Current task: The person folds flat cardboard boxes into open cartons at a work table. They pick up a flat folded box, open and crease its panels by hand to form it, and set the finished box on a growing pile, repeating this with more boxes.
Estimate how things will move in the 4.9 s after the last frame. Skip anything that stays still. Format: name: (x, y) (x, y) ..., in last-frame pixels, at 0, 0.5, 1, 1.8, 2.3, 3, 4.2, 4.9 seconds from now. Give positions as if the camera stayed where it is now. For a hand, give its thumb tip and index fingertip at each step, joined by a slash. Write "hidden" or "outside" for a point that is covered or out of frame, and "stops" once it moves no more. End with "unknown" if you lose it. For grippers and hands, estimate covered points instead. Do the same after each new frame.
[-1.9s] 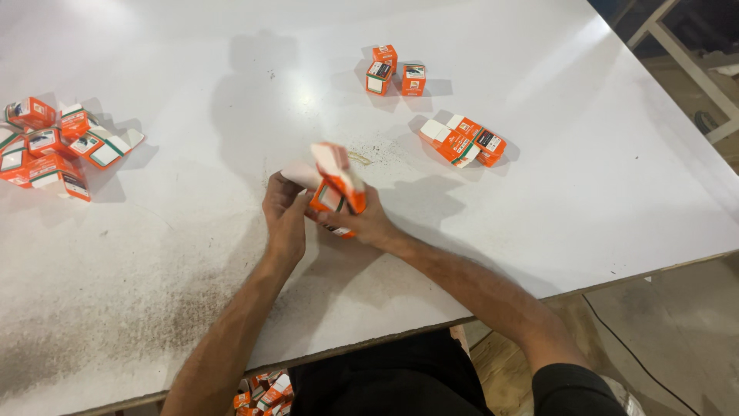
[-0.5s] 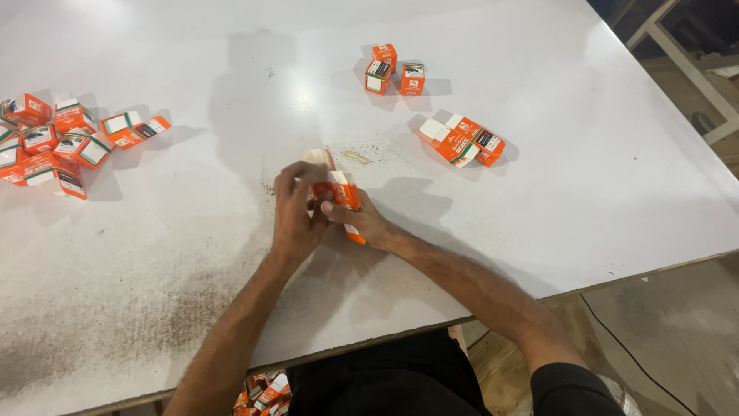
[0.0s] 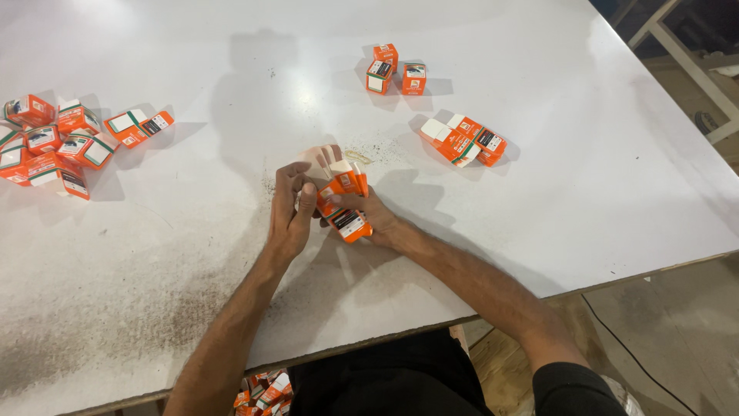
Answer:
stack of flat orange boxes: (350, 183) (348, 177) (352, 176) (346, 167) (347, 197) (351, 172) (353, 169) (346, 196)
orange carton: (343, 213) (336, 203) (340, 208) (222, 151) (110, 161) stops
orange carton: hidden hidden hidden hidden (326, 196) (335, 204) (335, 203) (132, 91)
left hand: (311, 187)/(310, 173) (312, 184)/(325, 198) (318, 187)/(321, 182) (250, 169)/(238, 158) (320, 189)/(316, 185) (317, 184)/(319, 189) (323, 185)/(324, 190) (325, 203)/(320, 191)
right hand: (334, 194)/(323, 188) (325, 206)/(327, 182) (335, 192)/(328, 185) (323, 204)/(334, 161) (327, 203)/(317, 199) (329, 196)/(329, 178) (330, 194)/(331, 176) (326, 203)/(317, 200)

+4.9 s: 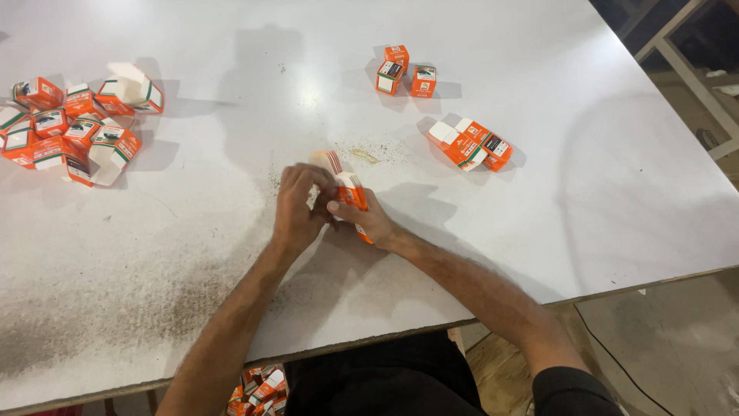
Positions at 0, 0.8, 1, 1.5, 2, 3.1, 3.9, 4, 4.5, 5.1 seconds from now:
stack of flat orange boxes: (352, 196) (358, 170) (348, 181) (358, 172) (357, 169) (361, 173) (364, 172) (360, 172) (359, 172) (355, 199)
orange carton: (334, 199) (342, 197) (333, 195) (342, 204) (301, 178) (133, 119) stops
orange carton: hidden hidden hidden hidden hidden (349, 205) (347, 201) (343, 202) (343, 190) (171, 99)
left hand: (331, 203)/(327, 191) (317, 179)/(329, 197) (307, 184)/(301, 170) (314, 180)/(315, 177) (296, 170)/(292, 167) (324, 183)/(312, 163) (323, 182)/(322, 176) (315, 178)/(317, 175) (330, 183)/(324, 180) (331, 202)/(331, 181)
right hand: (332, 203)/(323, 200) (332, 202)/(333, 179) (325, 218)/(330, 179) (339, 193)/(335, 178) (330, 204)/(341, 167) (340, 195)/(337, 175) (341, 192)/(337, 177) (339, 193)/(335, 177) (334, 200)/(344, 171) (335, 202)/(325, 202)

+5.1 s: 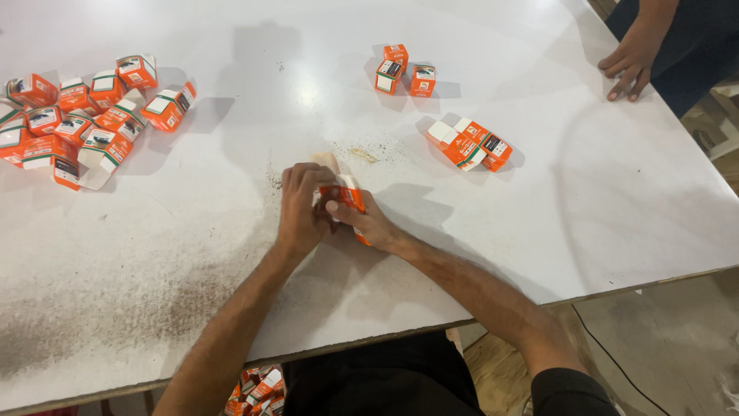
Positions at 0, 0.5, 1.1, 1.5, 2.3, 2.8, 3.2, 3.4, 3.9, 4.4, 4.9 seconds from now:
stack of flat orange boxes: (353, 200) (355, 176) (349, 182) (363, 173) (357, 169) (355, 196) (352, 179) (352, 178) (362, 179) (360, 171) (357, 173)
orange carton: (333, 201) (347, 210) (331, 195) (340, 201) (166, 111) (134, 167) stops
left hand: (329, 203)/(329, 181) (320, 180)/(320, 157) (306, 182)/(302, 170) (312, 175)/(312, 172) (259, 169)/(233, 145) (328, 193)/(326, 191) (331, 190)/(317, 184) (336, 190)/(320, 197) (331, 182)/(326, 181) (327, 182)/(323, 196) (311, 176)/(310, 167)
right hand: (332, 202)/(322, 203) (337, 195)/(331, 179) (326, 214)/(330, 176) (340, 190)/(334, 175) (332, 198)/(337, 167) (340, 194)/(327, 196) (347, 192)/(328, 184) (342, 194)/(329, 184) (345, 195)/(335, 182) (350, 183)/(340, 183) (333, 208)/(332, 185)

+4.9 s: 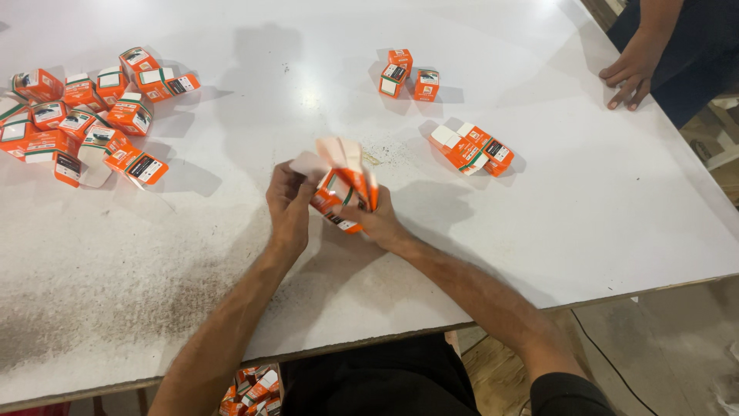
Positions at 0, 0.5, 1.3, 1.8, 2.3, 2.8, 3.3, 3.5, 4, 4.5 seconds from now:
stack of flat orange boxes: (359, 176) (364, 173) (358, 201) (363, 174) (362, 171) (353, 180) (366, 172) (367, 172) (356, 193) (364, 176)
orange carton: (336, 201) (350, 203) (26, 103) stops
orange carton: hidden hidden (339, 199) (359, 206) (347, 208) (339, 205) (354, 211) (352, 207) (72, 77) (12, 46)
orange carton: hidden hidden hidden hidden hidden hidden hidden hidden (340, 191) (360, 204)
left hand: (313, 177)/(312, 169) (324, 181)/(329, 186) (331, 192)/(326, 175) (326, 187)/(320, 187) (328, 182)/(327, 176) (321, 185)/(316, 169) (331, 184)/(337, 190) (341, 185)/(338, 189) (328, 191)/(323, 163) (330, 186)/(327, 181)
right hand: (334, 209)/(333, 186) (350, 188)/(342, 179) (339, 204)/(324, 202) (359, 183)/(339, 180) (341, 196)/(340, 179) (331, 212)/(331, 186) (350, 187)/(346, 178) (340, 194)/(342, 177) (340, 200)/(325, 191) (353, 185)/(334, 184)

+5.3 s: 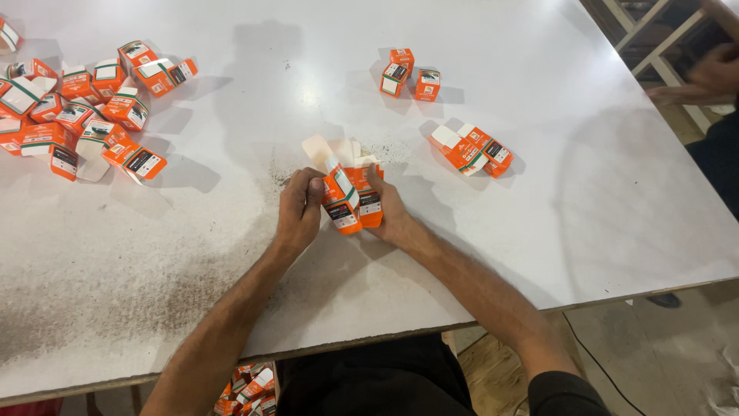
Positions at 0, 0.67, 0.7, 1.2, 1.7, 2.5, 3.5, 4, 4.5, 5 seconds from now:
stack of flat orange boxes: (366, 192) (359, 177) (359, 176) (362, 171) (351, 174) (361, 185) (359, 175) (361, 171) hidden hidden
orange carton: (341, 200) (343, 205) (344, 204) (352, 206) (168, 109) (151, 116) stops
orange carton: hidden hidden hidden hidden hidden (348, 212) (343, 206) (306, 164) (57, 131) (57, 131)
left hand: (319, 178)/(326, 188) (317, 175)/(323, 173) (317, 174)/(328, 176) (327, 182)/(329, 190) (278, 168)/(249, 138) (328, 182)/(326, 160) (321, 176)/(323, 177) (295, 161)/(290, 164) (329, 202)/(334, 191) (328, 186)/(329, 165)
right hand: (371, 164)/(340, 175) (337, 200)/(331, 187) (341, 195)/(332, 186) (348, 187)/(337, 183) (334, 202)/(340, 162) (343, 199)/(334, 179) (343, 192)/(334, 184) (335, 201)/(349, 162) (341, 200)/(327, 204) (341, 195)/(329, 182)

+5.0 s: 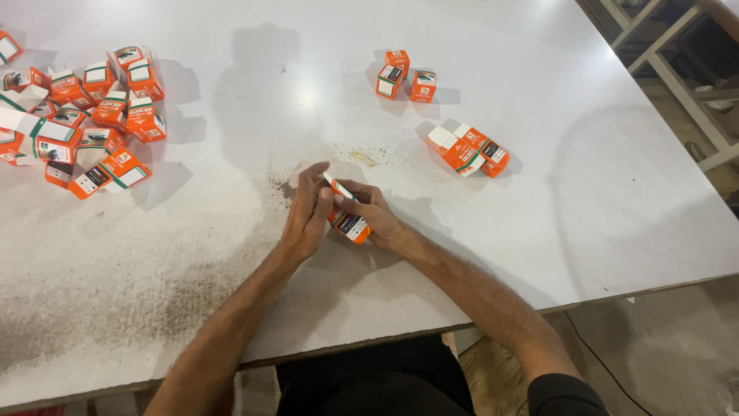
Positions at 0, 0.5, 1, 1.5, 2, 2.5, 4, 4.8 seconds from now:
orange carton: (346, 213) (343, 194) (347, 207) (351, 194) (21, 69) (27, 80) stops
stack of flat orange boxes: (469, 151) (469, 151) (469, 151) (469, 151) (469, 151) (400, 143) (356, 190) (416, 153)
left hand: (325, 188)/(326, 167) (312, 175)/(328, 206) (327, 190)/(326, 181) (334, 184)/(336, 186) (287, 169)/(275, 152) (334, 190)/(325, 175) (346, 214)/(340, 164) (327, 187)/(324, 172)
right hand: (339, 197)/(326, 184) (332, 206)/(337, 170) (341, 191)/(334, 170) (335, 196)/(341, 165) (402, 156)/(437, 98) (395, 140)/(388, 131) (354, 194)/(355, 158) (412, 141)/(414, 128)

